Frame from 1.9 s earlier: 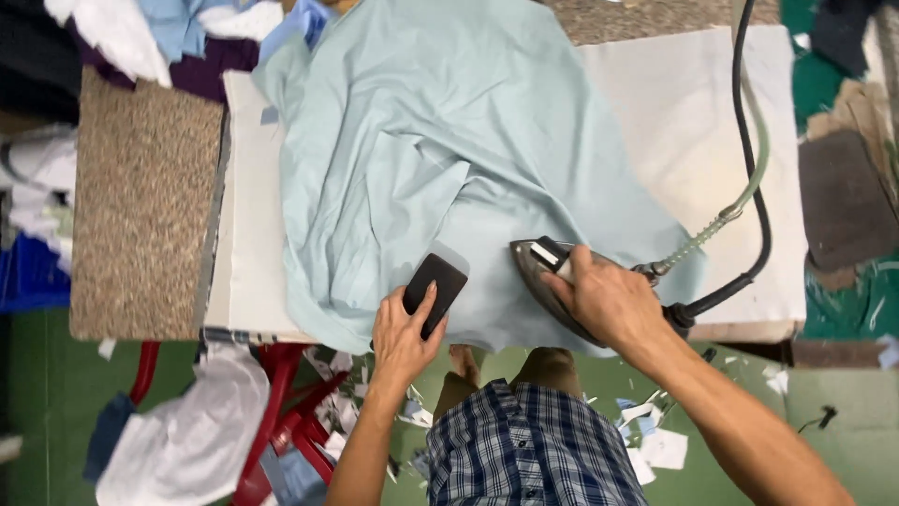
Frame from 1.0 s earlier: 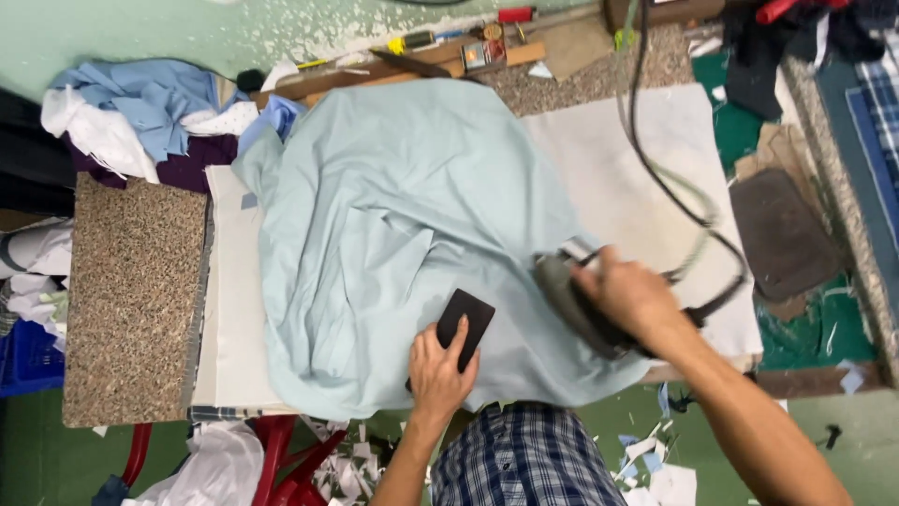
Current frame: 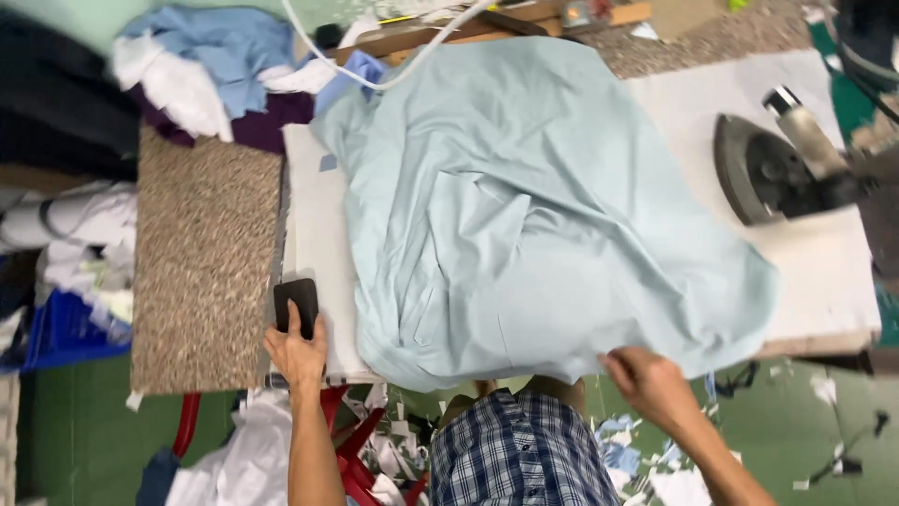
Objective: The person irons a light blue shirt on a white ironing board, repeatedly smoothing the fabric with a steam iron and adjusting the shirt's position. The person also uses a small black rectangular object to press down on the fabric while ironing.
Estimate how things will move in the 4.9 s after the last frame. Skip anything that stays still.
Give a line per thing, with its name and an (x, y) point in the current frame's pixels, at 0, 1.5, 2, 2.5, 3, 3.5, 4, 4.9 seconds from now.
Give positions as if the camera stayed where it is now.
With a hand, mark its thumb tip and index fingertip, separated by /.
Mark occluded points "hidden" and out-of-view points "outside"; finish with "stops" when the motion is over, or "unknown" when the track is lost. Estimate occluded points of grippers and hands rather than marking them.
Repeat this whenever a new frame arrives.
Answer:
light blue shirt: (520, 225) (496, 236) (488, 215) stops
steam iron: (777, 169) (777, 169) (777, 169) (777, 169) (771, 168) (720, 225) (510, 311) (602, 264)
left hand: (320, 318)/(291, 301) (320, 358)/(317, 346) (497, 336)/(490, 311) (574, 282)/(530, 244) (596, 297)/(574, 258) (523, 346)/(493, 308) (464, 382)/(419, 344) (538, 307)/(490, 277)
right hand: (603, 363)/(606, 363) (595, 379)/(588, 394) (567, 286)/(565, 263) (789, 213)/(840, 147) (793, 201)/(814, 118) (709, 206)/(736, 190) (474, 315)/(501, 297) (555, 255)/(580, 250)

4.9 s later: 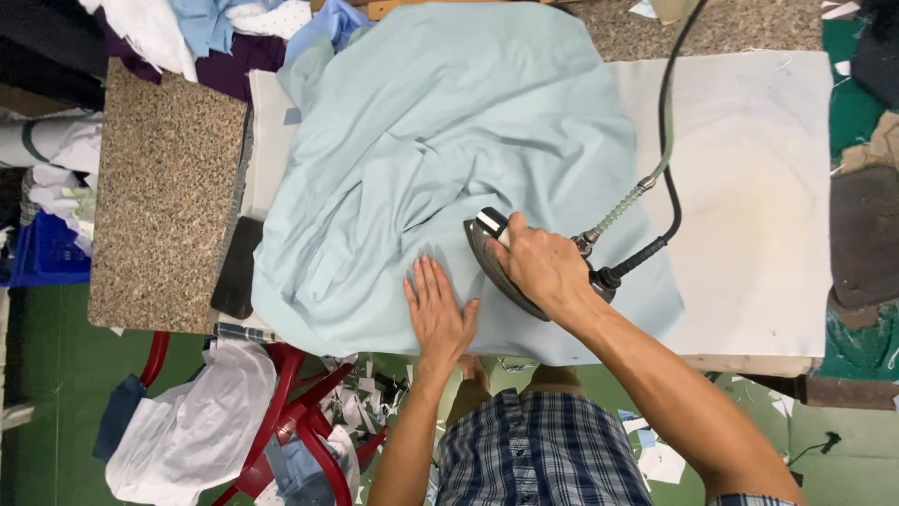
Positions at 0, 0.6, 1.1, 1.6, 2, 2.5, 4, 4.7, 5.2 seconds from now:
light blue shirt: (449, 183) (449, 183) (449, 183) (471, 203) (503, 195) hidden (633, 335) (538, 318) (532, 192)
steam iron: (527, 264) (739, 254) (790, 170) (783, 147) (800, 157) stops
oval pressing pad with white top: hidden hidden hidden hidden hidden (445, 282) (205, 152) stops
left hand: (478, 296)/(436, 259) (477, 296)/(437, 261) (450, 302)/(418, 270) (273, 305)/(265, 304) (513, 306)/(535, 273) (428, 300)/(410, 287) (393, 367)/(404, 361) (494, 273)/(499, 246) (265, 162)/(238, 150)
right hand: (492, 247)/(520, 245) (712, 209)/(732, 230) (790, 142)/(835, 131) (793, 185)/(826, 125) (506, 220)/(529, 178) unknown

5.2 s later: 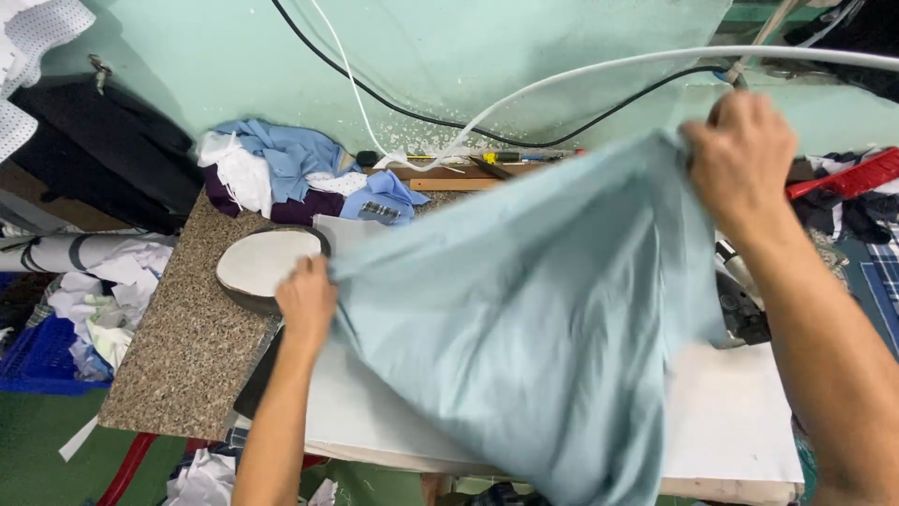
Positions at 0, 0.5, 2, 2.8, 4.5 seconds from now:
light blue shirt: (541, 316) (505, 140) (532, 298) stops
steam iron: (742, 302) (742, 302) (742, 302) (742, 302) (605, 338)
left hand: (336, 278)/(319, 268) (222, 214)/(212, 223) (396, 331)/(391, 317) (407, 346)/(391, 323) (427, 374)/(422, 359)
right hand: (702, 128)/(689, 127) (831, 129)/(805, 116) (556, 349)/(555, 326) (551, 362)/(557, 339) (613, 338)/(637, 325)

